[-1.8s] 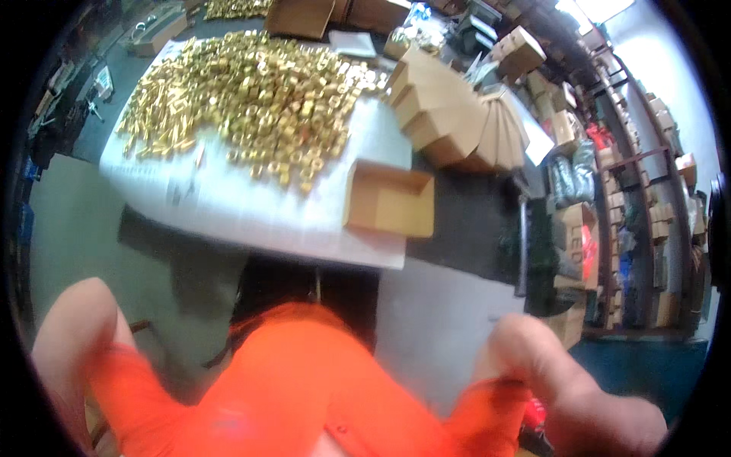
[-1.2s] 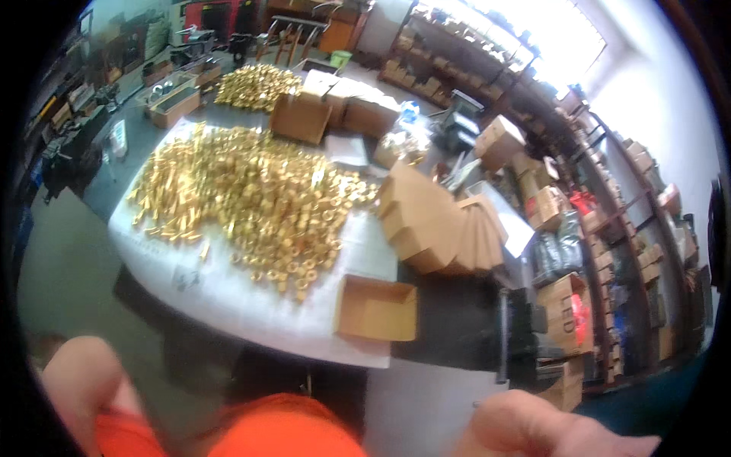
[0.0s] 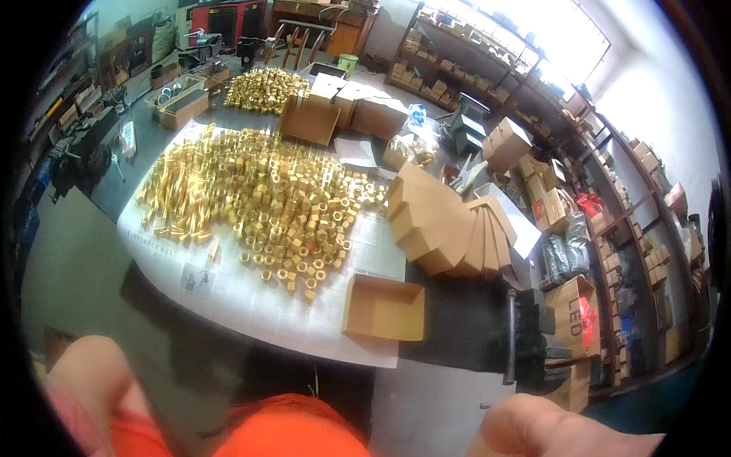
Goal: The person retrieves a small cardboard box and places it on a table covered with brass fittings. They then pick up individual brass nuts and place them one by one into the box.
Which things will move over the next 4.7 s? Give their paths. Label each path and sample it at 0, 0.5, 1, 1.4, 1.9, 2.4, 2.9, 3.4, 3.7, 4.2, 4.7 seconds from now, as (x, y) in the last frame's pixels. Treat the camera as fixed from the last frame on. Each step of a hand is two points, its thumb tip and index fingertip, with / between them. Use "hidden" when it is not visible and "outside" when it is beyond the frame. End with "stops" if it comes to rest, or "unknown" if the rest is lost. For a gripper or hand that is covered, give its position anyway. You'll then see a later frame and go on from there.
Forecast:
small open cardboard box: (384, 307) (384, 307) (384, 307) (384, 307) (384, 307) (384, 307) (384, 307) (373, 309) (373, 306) (373, 306) (363, 320)
brass hex nut: hidden hidden hidden hidden hidden hidden hidden hidden (290, 286) (299, 292) (339, 299)
left hand: (235, 420)/(261, 422) (231, 431)/(264, 440) outside outside (294, 312)/(298, 294) (319, 294)/(314, 289) (306, 305)/(302, 297) (302, 307)/(300, 299) (301, 308)/(300, 300) (305, 299)/(303, 293) (377, 317)/(374, 313)
right hand: outside/(539, 450) outside outside outside (453, 388)/(434, 370) (432, 375)/(420, 351) (417, 359)/(419, 345) (400, 361)/(397, 348) (399, 357)/(397, 344) (394, 359)/(392, 347) (381, 371)/(380, 357)

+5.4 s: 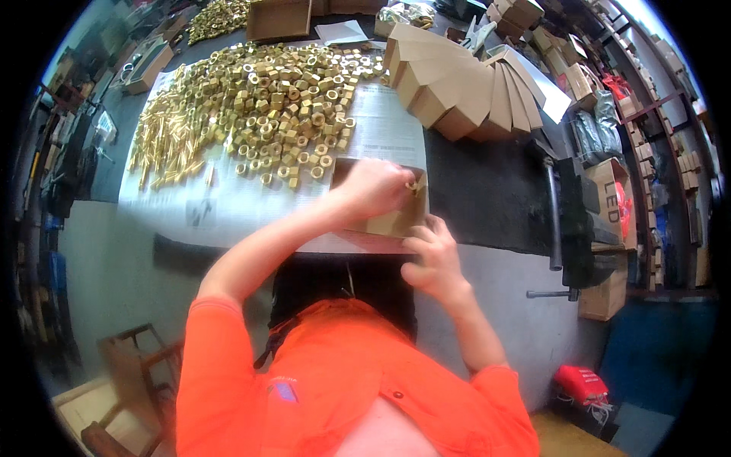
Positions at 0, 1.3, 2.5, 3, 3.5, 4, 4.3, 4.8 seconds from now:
small open cardboard box: (383, 202) (373, 198) (374, 199) (376, 200) (377, 200) (370, 195) stops
brass hex nut: hidden (294, 198) (336, 172) (369, 177) (398, 181) stops
brass hex nut: hidden hidden hidden hidden hidden hidden (298, 190) (328, 185)
left hand: (399, 189)/(398, 182) (301, 205)/(294, 192) (333, 184)/(335, 176) (391, 193)/(390, 188) (367, 178)/(368, 166) (303, 191)/(297, 175) (301, 196)/(294, 188) (294, 198)/(291, 192)

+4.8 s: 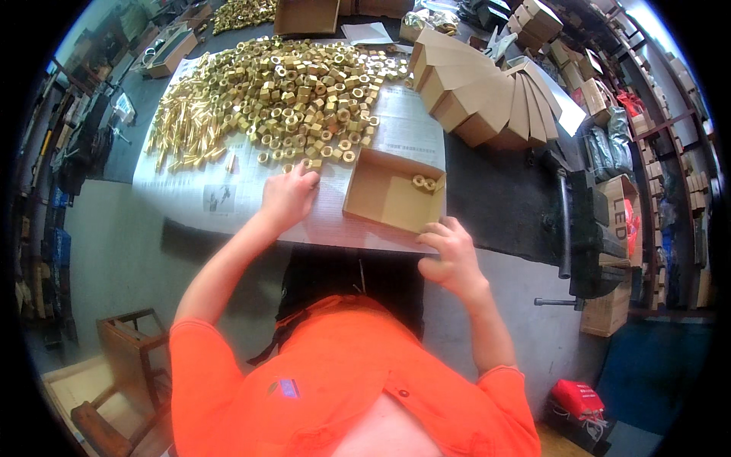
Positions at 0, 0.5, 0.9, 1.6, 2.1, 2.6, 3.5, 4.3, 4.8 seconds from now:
brass hex nut: (351, 180) (386, 177) (394, 177) (408, 177) stops
left hand: (315, 190)/(312, 184) (376, 181)/(378, 175) (398, 186)/(400, 183) (331, 162)/(322, 156) (321, 183)/(318, 173) (325, 191)/(318, 183) (301, 194)/(319, 201) (307, 187)/(322, 193) (385, 191)/(387, 181)

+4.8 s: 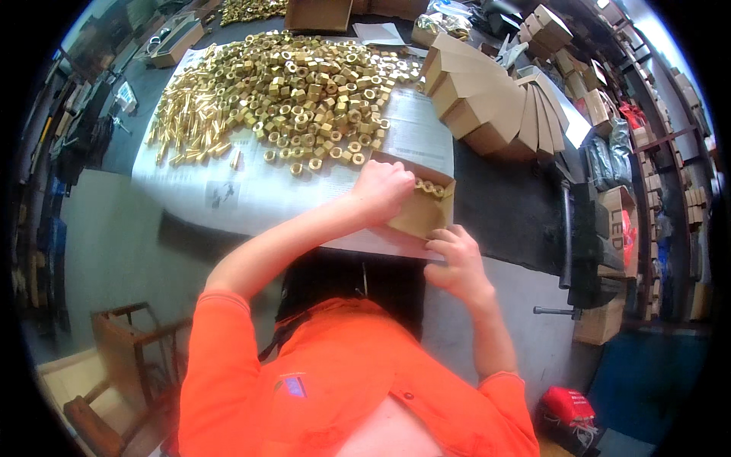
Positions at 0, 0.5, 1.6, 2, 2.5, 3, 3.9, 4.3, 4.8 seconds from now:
brass hex nut: hidden hidden hidden (325, 171) (378, 176) (360, 190) hidden hidden hidden
left hand: (393, 195)/(396, 185) (396, 188)/(398, 184) (321, 173)/(315, 168) (327, 178)/(326, 168) (366, 183)/(377, 179) (342, 192)/(364, 187) (370, 180)/(378, 172) (390, 183)/(393, 181) (385, 183)/(390, 179)

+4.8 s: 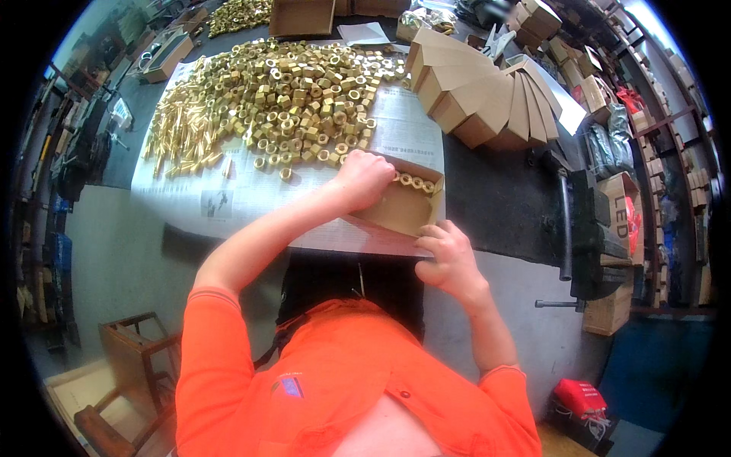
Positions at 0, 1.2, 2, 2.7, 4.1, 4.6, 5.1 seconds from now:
brass hex nut: hidden (304, 194) (339, 241) (349, 244) (365, 169) stops
left hand: (374, 183)/(379, 178) (314, 201)/(308, 186) (356, 260)/(353, 243) (370, 262)/(365, 241) (353, 231)/(354, 211) (356, 227)/(354, 215) (310, 179)/(303, 162)
right hand: (428, 261)/(421, 245) (437, 265)/(428, 242) (392, 286)/(364, 259) (394, 257)/(368, 253) (391, 204)/(379, 173) (390, 200)/(376, 166) (460, 237)/(454, 206)

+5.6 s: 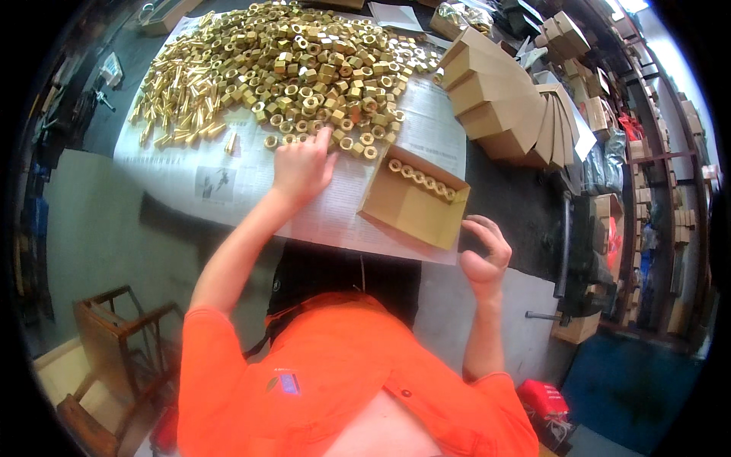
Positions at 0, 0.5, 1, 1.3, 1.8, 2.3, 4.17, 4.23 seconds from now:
brass hex nut: hidden (326, 157) (360, 216) (372, 237) (375, 235) (368, 222) (379, 190) (380, 180)
left hand: (332, 157)/(325, 134) (332, 165)/(329, 149) (357, 232)/(363, 204) (364, 250)/(371, 225) (371, 246)/(379, 225) (351, 218)/(380, 223) (371, 205)/(373, 196) (368, 190)/(369, 179)
right hand: (473, 251)/(471, 224) (474, 259)/(472, 231) (415, 279)/(399, 250) (411, 280)/(383, 251) (408, 285)/(386, 254) (400, 279)/(381, 247) (413, 274)/(401, 245) (419, 272)/(408, 244)

